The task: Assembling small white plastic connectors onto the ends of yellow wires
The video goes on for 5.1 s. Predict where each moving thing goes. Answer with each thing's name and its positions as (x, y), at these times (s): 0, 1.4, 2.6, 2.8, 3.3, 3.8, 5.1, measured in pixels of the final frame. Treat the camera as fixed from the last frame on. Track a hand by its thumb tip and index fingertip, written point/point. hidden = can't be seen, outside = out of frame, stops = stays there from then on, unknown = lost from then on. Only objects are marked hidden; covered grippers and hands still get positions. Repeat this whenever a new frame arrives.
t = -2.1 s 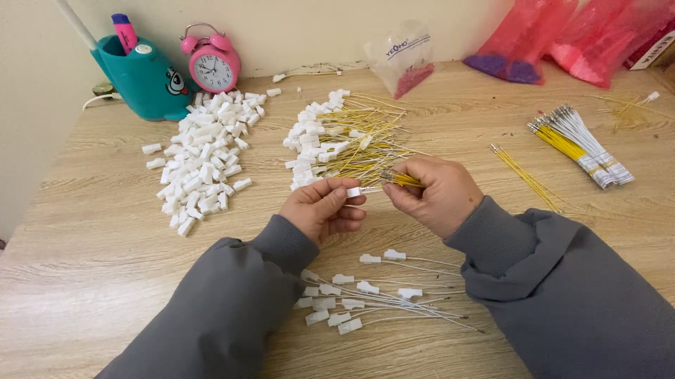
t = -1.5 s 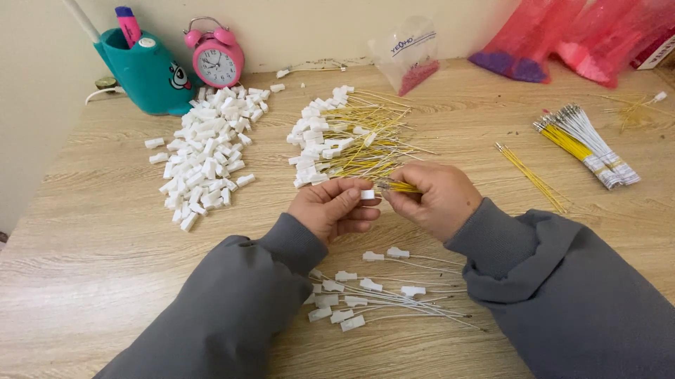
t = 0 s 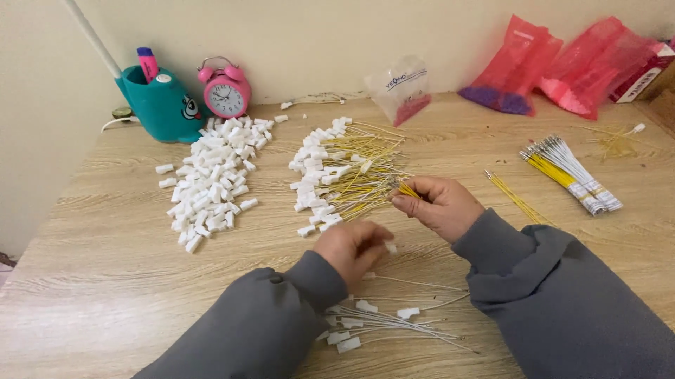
bunch of yellow wires: (406, 189) (401, 196) (393, 208) (396, 205) (390, 214) (446, 151) (403, 202)
white connector with wire: (390, 246) (359, 211) (366, 214) (367, 215) (368, 219) (333, 228) hidden
white connector with wire: (368, 275) (368, 275) (368, 275) (368, 275) (368, 275) (368, 275) (357, 212)
left hand: (386, 251)/(391, 240) (351, 210)/(353, 199) (359, 215)/(358, 203) (361, 216)/(359, 202) (362, 219)/(361, 207) (326, 199)/(325, 189) (355, 213)/(357, 200)
right hand: (391, 198)/(392, 203) (391, 206)/(392, 203) (386, 216)/(383, 211) (390, 211)/(389, 207) (386, 220)/(380, 212) (436, 157)/(436, 173) (386, 211)/(390, 213)

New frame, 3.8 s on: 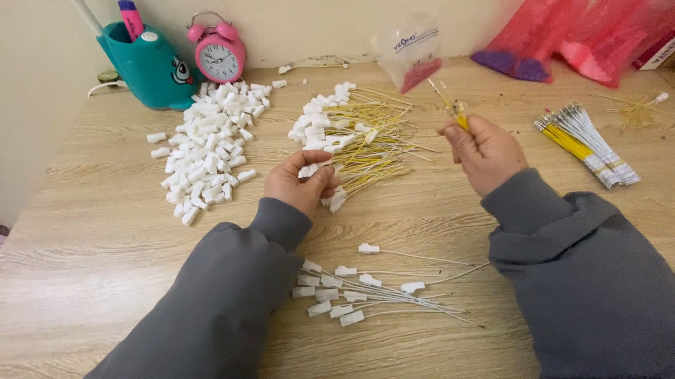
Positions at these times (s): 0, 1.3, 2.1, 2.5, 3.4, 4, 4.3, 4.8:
bunch of yellow wires: (460, 118) (411, 173) (412, 170) (409, 174) (396, 185) (490, 96) (444, 124) (398, 178)
white connector with wire: (368, 248) (364, 183) (364, 183) (364, 183) (374, 192) hidden hidden hidden
white connector with wire: (345, 271) (345, 271) (345, 271) (345, 271) (345, 271) (345, 271) (349, 234) (355, 180)
left hand: (329, 169)/(328, 159) (360, 184)/(362, 171) (357, 182)/(363, 169) (358, 182)/(362, 169) (366, 193)/(367, 183) (357, 210)/(361, 179) (357, 278)/(351, 259) (365, 190)/(361, 180)
right hand: (449, 124)/(447, 142) (394, 182)/(398, 184) (399, 179)/(403, 179) (400, 181)/(400, 179) (388, 194)/(390, 185) (478, 109)/(468, 111) (431, 129)/(442, 149) (391, 182)/(391, 189)

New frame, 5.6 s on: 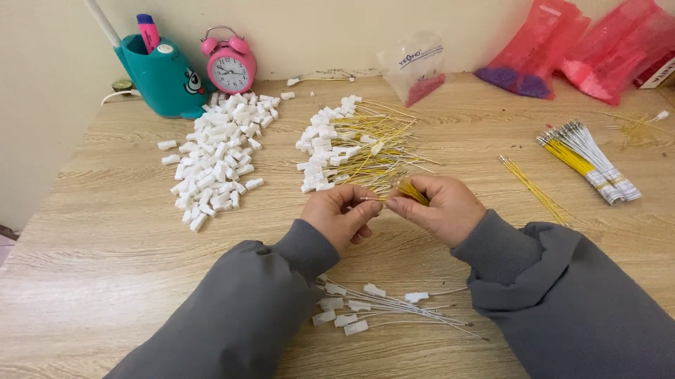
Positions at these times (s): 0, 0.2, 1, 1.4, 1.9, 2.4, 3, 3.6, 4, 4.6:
bunch of yellow wires: (411, 191) (414, 182) (419, 184) (422, 182) (412, 190) (406, 180) (471, 127) (411, 178) (405, 191) (421, 183)
white connector with wire: (367, 200) (369, 200) (367, 195) (365, 193) (370, 198) (370, 197) (360, 237) hidden hidden hidden
white connector with wire: (416, 297) (416, 297) (416, 297) (416, 297) (416, 297) (416, 297) (421, 296) (392, 231) (373, 190) (374, 198)
left hand: (378, 207)/(376, 202) (376, 205)/(374, 202) (362, 197)/(367, 181) (358, 191)/(363, 178) (364, 195)/(367, 182) (367, 197)/(368, 182) (441, 310)/(430, 282) (373, 224)/(376, 217) (375, 197)/(375, 194) (367, 197)/(377, 187)
right hand: (386, 198)/(390, 201) (395, 188)/(400, 200) (397, 194)/(401, 193) (402, 191)/(402, 188) (396, 198)/(401, 196) (397, 186)/(403, 192) (460, 131)/(460, 147) (405, 184)/(407, 197) (396, 196)/(397, 203) (403, 192)/(402, 192)

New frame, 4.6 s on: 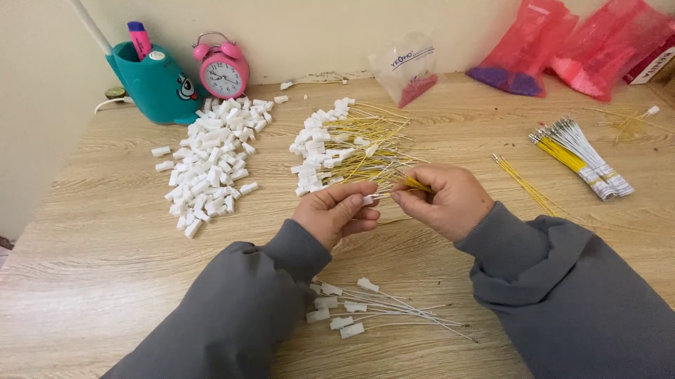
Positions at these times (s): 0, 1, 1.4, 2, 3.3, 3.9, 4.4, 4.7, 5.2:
bunch of yellow wires: (413, 183) (397, 195) (446, 149) (424, 164) (404, 187) (407, 191) stops
white connector with wire: (368, 199) (373, 207) (336, 229) (336, 229) hidden hidden hidden hidden hidden
white connector with wire: (367, 284) (367, 284) (367, 284) (373, 279) (368, 200) (357, 196) (368, 202) (372, 211) (363, 200)
left hand: (361, 199)/(371, 188) (369, 202)/(379, 200) (339, 183)/(346, 177) (374, 286)/(375, 273) (369, 199)/(369, 199) (350, 189)/(359, 183) (361, 193)/(366, 187) (369, 201)/(370, 198) (355, 192)/(359, 189)
right hand: (396, 193)/(396, 192) (389, 204)/(383, 200) (435, 152)/(425, 154) (416, 166)/(422, 174) (387, 190)/(393, 202) (392, 200)/(392, 194) stops

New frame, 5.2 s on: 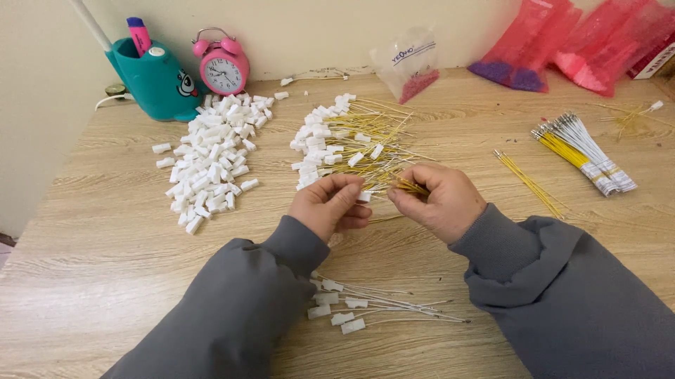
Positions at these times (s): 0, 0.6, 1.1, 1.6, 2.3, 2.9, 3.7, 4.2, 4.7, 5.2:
bunch of yellow wires: (409, 186) (400, 188) (402, 185) (405, 190) (400, 193) (472, 116) (376, 209) (379, 204) (373, 200) (392, 197)
white connector with wire: hidden hidden hidden hidden hidden hidden (316, 261) (350, 197) (356, 207) (353, 206)
left hand: (356, 188)/(360, 185) (348, 175)/(357, 185) (355, 183)/(365, 183) (352, 181)/(362, 183) (361, 187)/(367, 189) (315, 222)/(315, 200) (309, 272)/(309, 257) (348, 207)/(350, 191) (357, 213)/(356, 201) (353, 210)/(353, 203)
right hand: (393, 195)/(393, 191) (394, 196)/(392, 192) (396, 194)/(393, 189) (393, 195)/(394, 191) (387, 197)/(386, 193) (463, 121)/(460, 132) (384, 215)/(374, 220) (385, 204)/(381, 210) (380, 206)/(385, 220) (373, 206)/(374, 207)

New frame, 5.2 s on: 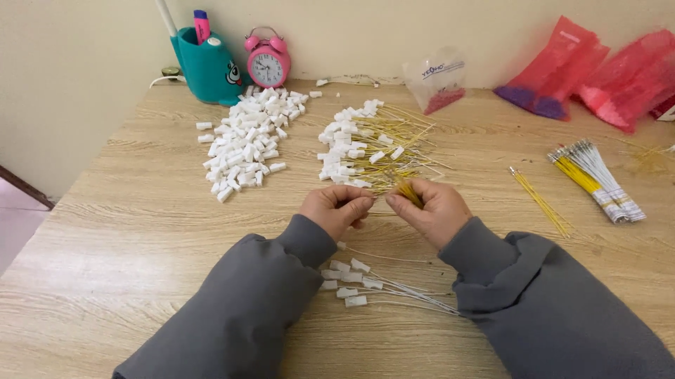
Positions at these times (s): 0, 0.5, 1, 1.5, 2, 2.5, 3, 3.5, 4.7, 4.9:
bunch of yellow wires: (407, 192) (414, 182) (407, 189) (406, 192) (404, 194) (402, 198) (401, 197) (462, 134) (389, 193) (399, 189)
white connector with wire: (369, 198) (364, 202) (368, 204) (367, 203) (367, 204) (370, 208) (377, 211) hidden hidden hidden
white connector with wire: (341, 245) (341, 245) (341, 245) (341, 245) (341, 245) (341, 245) (341, 245) (341, 245) (376, 205) (377, 205)
left hand: (369, 201)/(369, 196) (363, 208)/(369, 192) (362, 204)/(369, 195) (360, 200)/(369, 194) (361, 201)/(371, 195) (364, 206)/(370, 200) (371, 209)/(377, 202) (346, 189)/(352, 165) (374, 205)/(373, 200) (372, 203)/(370, 199)
right hand: (389, 197)/(389, 199) (399, 189)/(401, 186) (398, 196)/(399, 195) (396, 200)/(395, 196) (398, 202)/(397, 199) (394, 206)/(394, 204) (391, 204)/(390, 202) (454, 142)/(446, 139) (388, 197)/(387, 203) (388, 199)/(391, 203)

